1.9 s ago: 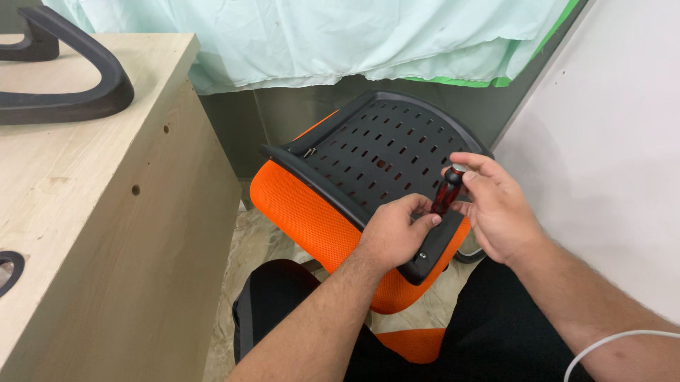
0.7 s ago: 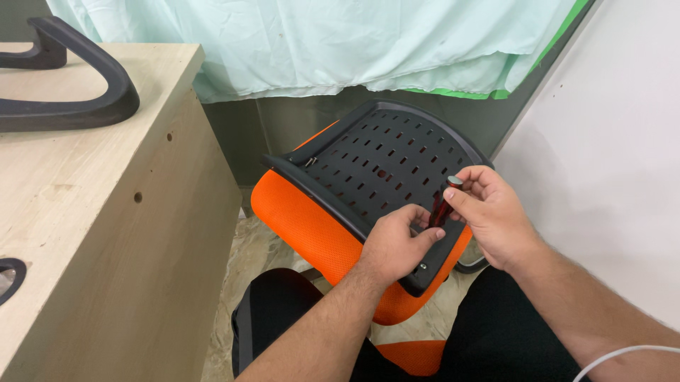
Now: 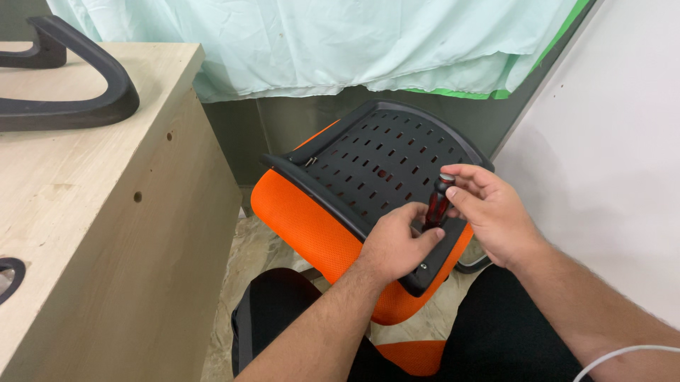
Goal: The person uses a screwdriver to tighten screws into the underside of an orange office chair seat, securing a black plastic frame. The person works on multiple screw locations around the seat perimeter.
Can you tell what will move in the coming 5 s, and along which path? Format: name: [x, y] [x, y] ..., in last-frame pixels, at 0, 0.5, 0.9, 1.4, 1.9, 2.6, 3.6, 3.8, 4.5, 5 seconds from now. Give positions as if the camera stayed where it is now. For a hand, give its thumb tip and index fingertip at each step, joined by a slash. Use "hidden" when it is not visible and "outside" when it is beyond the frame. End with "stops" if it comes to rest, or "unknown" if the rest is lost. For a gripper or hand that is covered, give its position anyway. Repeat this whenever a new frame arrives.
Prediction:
left hand: [438, 233]/[429, 217] [441, 236]/[427, 220] [440, 237]/[427, 219] [445, 241]/[430, 228] [409, 270]/[404, 268] [438, 259]/[422, 246] [438, 234]/[427, 224] [434, 229]/[428, 219] [435, 223]/[431, 214] [437, 231]/[428, 216]
right hand: [452, 191]/[442, 175] [449, 191]/[446, 174] [451, 193]/[446, 176] [448, 193]/[447, 176] [445, 206]/[448, 173] [451, 203]/[441, 174] [447, 186]/[443, 179] [454, 187]/[443, 178] [454, 188]/[442, 177] [447, 188]/[442, 176]

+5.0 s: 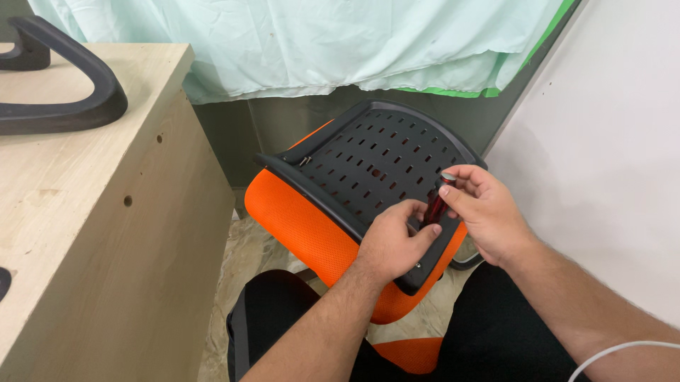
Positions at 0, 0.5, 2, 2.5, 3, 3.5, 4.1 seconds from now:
red and black screwdriver: [437, 204] [439, 205] [438, 204] [433, 198] [438, 202] [454, 217] [461, 220]
left hand: [434, 230]/[425, 215] [436, 231]/[424, 222] [437, 231]/[428, 223] [427, 229]/[410, 228] [415, 226]/[408, 229] [404, 264]/[395, 269] [402, 275]/[401, 279]
right hand: [444, 187]/[439, 175] [443, 182]/[438, 174] [441, 195]/[435, 188] [431, 206]/[424, 196] [438, 200]/[437, 189] [451, 213]/[456, 204] [458, 216]/[461, 209]

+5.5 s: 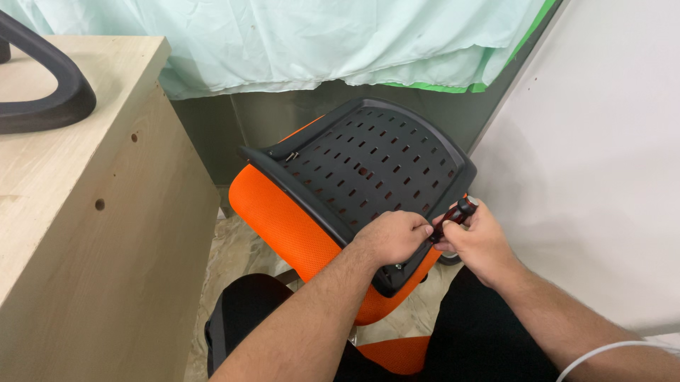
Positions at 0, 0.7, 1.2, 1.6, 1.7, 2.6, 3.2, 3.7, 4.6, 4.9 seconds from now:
red and black screwdriver: [447, 221] [447, 221] [446, 221] [436, 220] [434, 221] [423, 218] [421, 219] [417, 214] [438, 215] [433, 216]
left hand: [428, 228]/[421, 238] [427, 228]/[421, 237] [427, 232]/[421, 235] [422, 238]/[419, 230] [420, 238]/[417, 233] [421, 246]/[411, 230] [406, 240]/[411, 225] [408, 238]/[409, 224] [430, 233]/[430, 212] [425, 234]/[420, 220]
right hand: [445, 222]/[444, 213] [445, 222]/[442, 214] [445, 223]/[442, 212] [436, 209]/[433, 212] [435, 212]/[441, 192] [432, 202]/[420, 194] [426, 208]/[416, 188] [415, 214]/[410, 191] [453, 200]/[443, 181] [444, 203]/[432, 191]

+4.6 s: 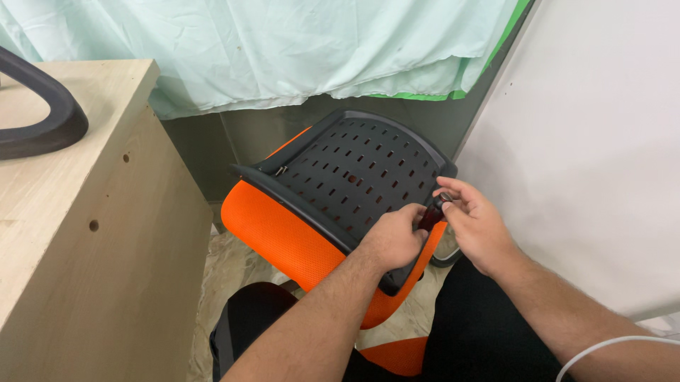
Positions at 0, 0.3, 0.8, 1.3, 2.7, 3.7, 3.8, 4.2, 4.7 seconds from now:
red and black screwdriver: [431, 215] [427, 216] [420, 214] [420, 215] [415, 213] [420, 221] [419, 222] [408, 221] [395, 219]
left hand: [425, 233]/[424, 213] [421, 235]/[415, 221] [418, 229]/[417, 210] [418, 235]/[410, 219] [412, 230]/[406, 219] [416, 243]/[409, 227] [417, 243]/[409, 225] [412, 239]/[408, 227] [392, 232]/[388, 216]
right hand: [445, 200]/[435, 182] [437, 203]/[424, 192] [434, 203]/[418, 187] [427, 203]/[413, 190] [423, 203]/[413, 189] [433, 214]/[420, 194] [429, 214]/[418, 196] [415, 208]/[401, 193] [406, 203]/[385, 193]

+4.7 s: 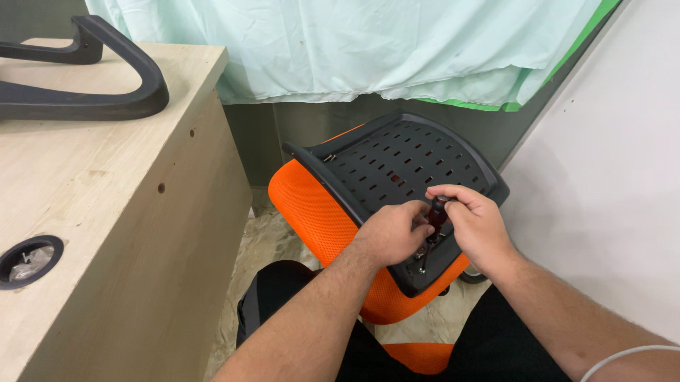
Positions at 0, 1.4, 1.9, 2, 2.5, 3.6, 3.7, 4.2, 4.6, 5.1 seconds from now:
red and black screwdriver: [436, 219] [456, 220] [455, 219] [457, 221] [444, 224] [444, 212] [446, 213] [452, 214] stops
left hand: [432, 230]/[430, 215] [448, 238]/[443, 225] [450, 238]/[444, 225] [452, 242]/[442, 225] [374, 207]/[329, 168] [372, 200]/[327, 186] [374, 205]/[332, 172] [446, 234]/[442, 216] [447, 226]/[446, 212] [448, 231]/[439, 215]
right hand: [449, 204]/[429, 192] [464, 205]/[453, 192] [470, 206]/[455, 193] [461, 211]/[451, 194] [445, 213]/[439, 192] [453, 197]/[446, 182] [452, 197]/[447, 187] [463, 198]/[451, 188] [470, 197]/[453, 185] [465, 195]/[456, 184]

